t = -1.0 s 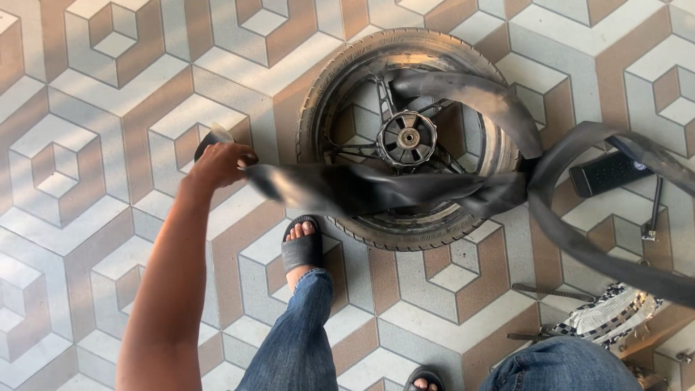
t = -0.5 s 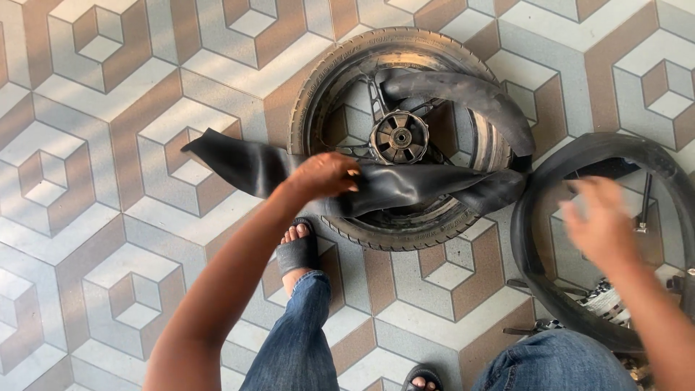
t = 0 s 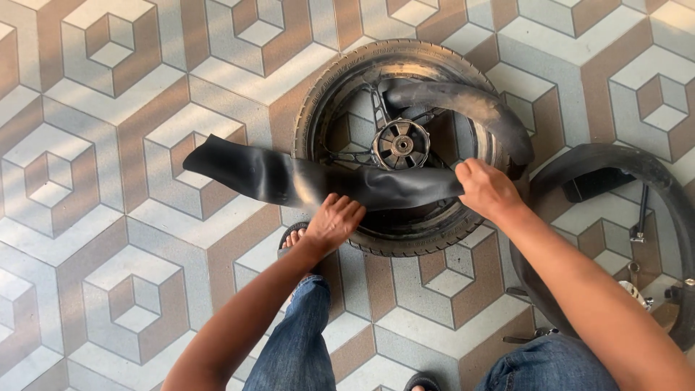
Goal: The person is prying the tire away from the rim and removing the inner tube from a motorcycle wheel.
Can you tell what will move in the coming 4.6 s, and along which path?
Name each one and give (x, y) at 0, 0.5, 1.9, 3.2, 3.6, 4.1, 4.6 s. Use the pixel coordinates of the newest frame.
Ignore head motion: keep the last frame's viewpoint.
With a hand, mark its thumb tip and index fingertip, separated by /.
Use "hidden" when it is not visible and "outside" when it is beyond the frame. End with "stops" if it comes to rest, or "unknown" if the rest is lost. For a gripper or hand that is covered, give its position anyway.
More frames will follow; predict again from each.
cut black rubber tube strip: (396, 188) (412, 182) (407, 211) (380, 164) (425, 199) (453, 212) (455, 213)
left hand: (358, 216)/(356, 217) (379, 186)/(404, 192) (368, 184)/(376, 177) (274, 54)/(287, 41) (368, 161)/(393, 168) (418, 221)/(428, 217) (422, 214)/(429, 219)
right hand: (465, 180)/(466, 172) (515, 210)/(513, 216) (451, 231)/(459, 236) (461, 272)/(453, 260) (474, 238)/(462, 221) (497, 241)/(483, 221) (502, 240)/(487, 222)

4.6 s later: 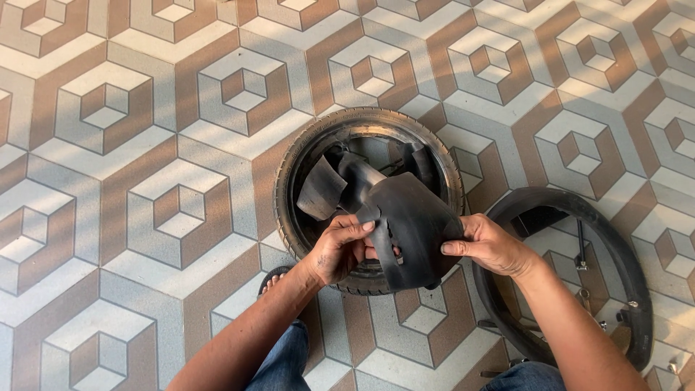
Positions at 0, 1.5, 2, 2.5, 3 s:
cut black rubber tube strip: (405, 225) (386, 218) (394, 214) (440, 177) (448, 198)
left hand: (377, 222)/(384, 227) (368, 199)/(371, 201) (383, 239)/(386, 222) (383, 235)/(390, 212) (377, 236)/(385, 230)
right hand: (447, 247)/(433, 235) (413, 254)/(403, 240) (413, 218)/(409, 209) (490, 185)/(485, 172) (533, 173)/(528, 162)

